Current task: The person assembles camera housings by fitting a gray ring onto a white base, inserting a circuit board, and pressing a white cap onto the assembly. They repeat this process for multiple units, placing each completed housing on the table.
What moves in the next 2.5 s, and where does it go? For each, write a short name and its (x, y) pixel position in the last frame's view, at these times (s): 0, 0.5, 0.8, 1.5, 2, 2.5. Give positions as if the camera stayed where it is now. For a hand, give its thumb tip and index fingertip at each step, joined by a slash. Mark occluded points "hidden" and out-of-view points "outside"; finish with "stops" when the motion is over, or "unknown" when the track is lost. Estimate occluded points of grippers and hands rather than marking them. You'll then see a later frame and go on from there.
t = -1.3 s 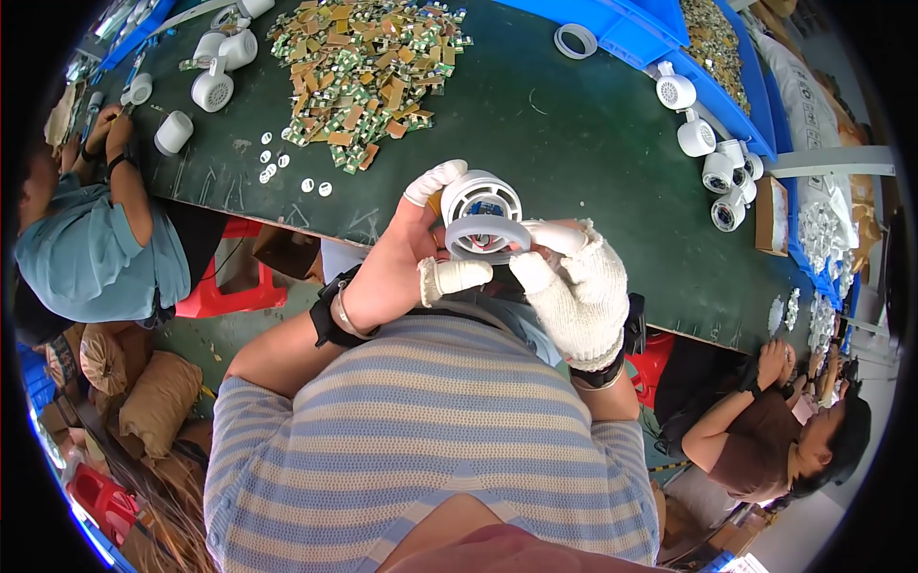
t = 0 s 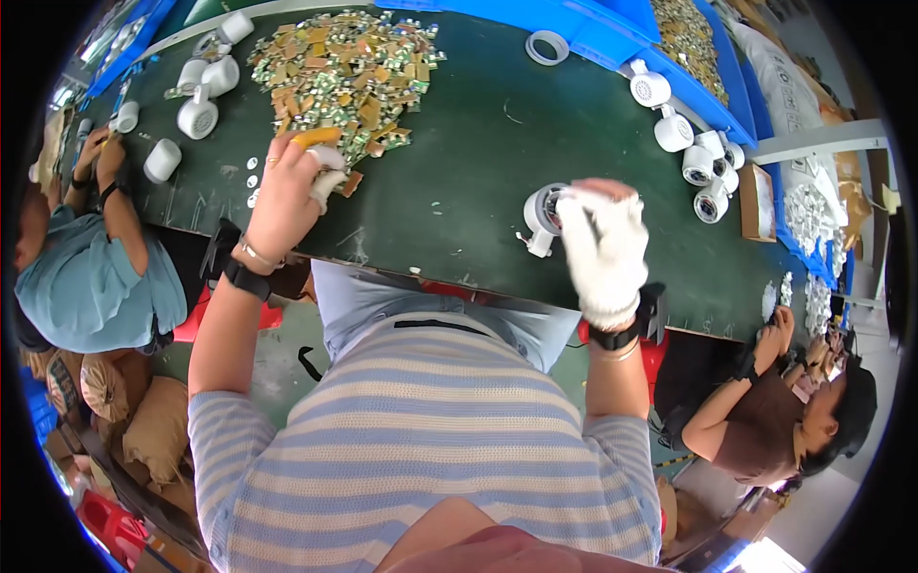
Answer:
white camera housing base: (544, 215) (508, 250) (499, 250) (495, 255) stops
small green circuit board: hidden (453, 221) (469, 257) stops
left hand: (330, 174)/(335, 157) (448, 236)/(461, 209) (461, 274)/(469, 248) (457, 282)/(460, 262) (461, 280)/(463, 259) (461, 274)/(462, 254)
right hand: (564, 212)/(570, 197) (531, 246)/(532, 240) (497, 263)/(501, 256) (498, 272)/(499, 265) stops

